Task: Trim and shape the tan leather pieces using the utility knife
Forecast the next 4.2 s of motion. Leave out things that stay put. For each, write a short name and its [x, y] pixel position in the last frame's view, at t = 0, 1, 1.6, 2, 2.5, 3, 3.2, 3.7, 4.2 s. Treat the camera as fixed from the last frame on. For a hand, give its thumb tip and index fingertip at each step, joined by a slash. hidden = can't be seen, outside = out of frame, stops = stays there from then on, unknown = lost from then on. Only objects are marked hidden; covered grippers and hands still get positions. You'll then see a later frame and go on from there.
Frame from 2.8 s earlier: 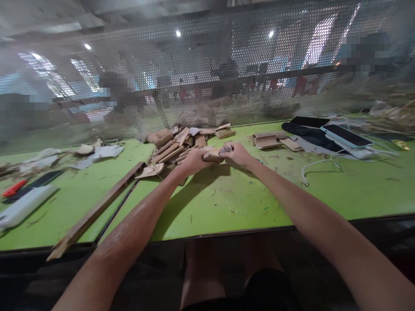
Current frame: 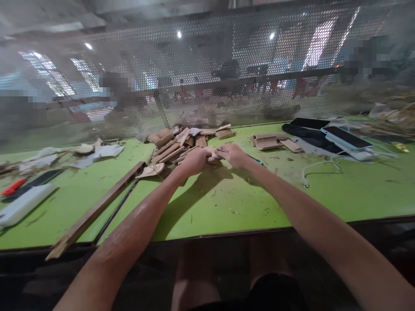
whitish sandpaper scrap: [218, 153] [221, 154] [221, 151] [229, 145] stops
left hand: [213, 164]/[208, 164] [213, 165]/[205, 164] [212, 164]/[207, 163] [214, 163]/[218, 161] [216, 163]/[221, 160] [216, 163]/[222, 159] [217, 163]/[223, 156] [217, 162]/[224, 150] [217, 163]/[224, 150]
right hand: [213, 150]/[224, 157] [217, 154]/[224, 159] [218, 149]/[219, 150] [224, 148]/[225, 148] [222, 150]/[224, 150] [226, 142]/[224, 144] stops

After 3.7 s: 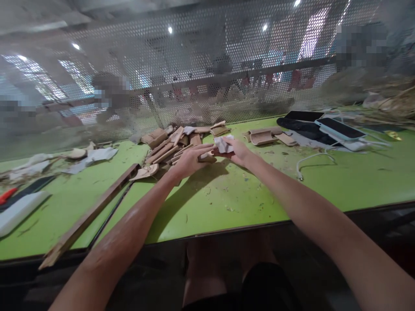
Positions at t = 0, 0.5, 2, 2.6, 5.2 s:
whitish sandpaper scrap: [224, 144] [223, 144] [223, 147] [222, 148] [214, 153]
left hand: [211, 161]/[218, 148] [211, 162]/[217, 148] [212, 162]/[216, 155] [211, 161]/[216, 156] [208, 161]/[204, 161]
right hand: [221, 137]/[218, 140] [219, 137]/[217, 141] [219, 140]/[216, 142] [217, 141]/[216, 143] [211, 152]/[214, 159]

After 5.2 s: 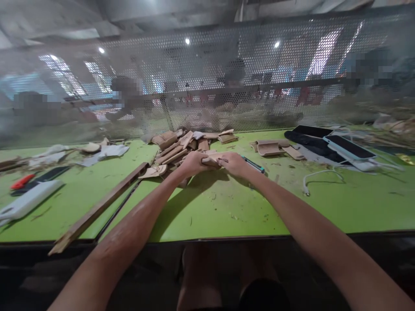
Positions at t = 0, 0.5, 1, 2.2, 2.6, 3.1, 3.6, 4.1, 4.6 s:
whitish sandpaper scrap: [221, 161] [220, 159] [222, 155] [224, 153] [226, 151] [226, 152] [224, 156] [213, 156] [210, 155]
right hand: [218, 159]/[220, 166] [216, 162]/[212, 162] [220, 156]/[218, 158] [220, 153]/[218, 158] [224, 154]/[224, 155] [224, 154]/[227, 156] [225, 153]/[230, 162] [213, 158]/[208, 158] [214, 158]/[213, 163]

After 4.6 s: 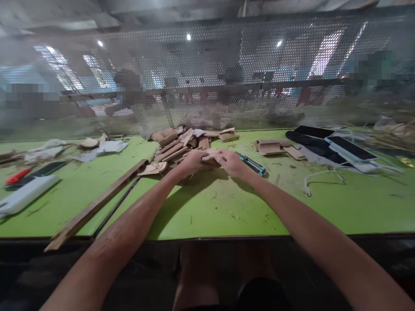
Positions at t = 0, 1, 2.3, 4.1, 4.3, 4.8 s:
right hand: [216, 156]/[215, 162] [217, 161]/[219, 168] [216, 162]/[220, 170] [215, 158]/[217, 166] [217, 163]/[222, 170] [210, 160]/[208, 165]

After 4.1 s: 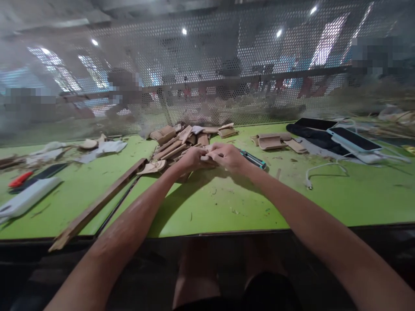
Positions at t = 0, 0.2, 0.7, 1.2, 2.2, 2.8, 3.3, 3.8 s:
right hand: [213, 154]/[215, 163] [216, 159]/[221, 166] [207, 157]/[206, 162] [212, 158]/[206, 159] [221, 156]/[208, 155] [211, 156]/[204, 152] [212, 154]/[206, 156] [212, 152]/[202, 150]

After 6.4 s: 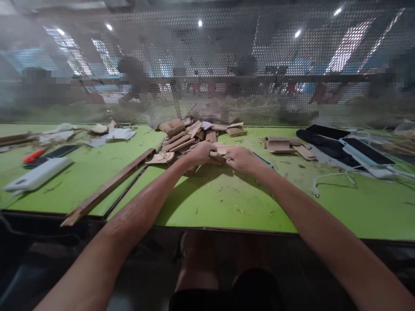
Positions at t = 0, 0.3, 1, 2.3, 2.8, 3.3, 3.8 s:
left hand: [220, 164]/[215, 161] [219, 164]/[215, 160] [218, 163]/[216, 160] [225, 159]/[222, 156] [227, 160]/[223, 159] [226, 157]/[223, 157] [223, 161]/[222, 161]

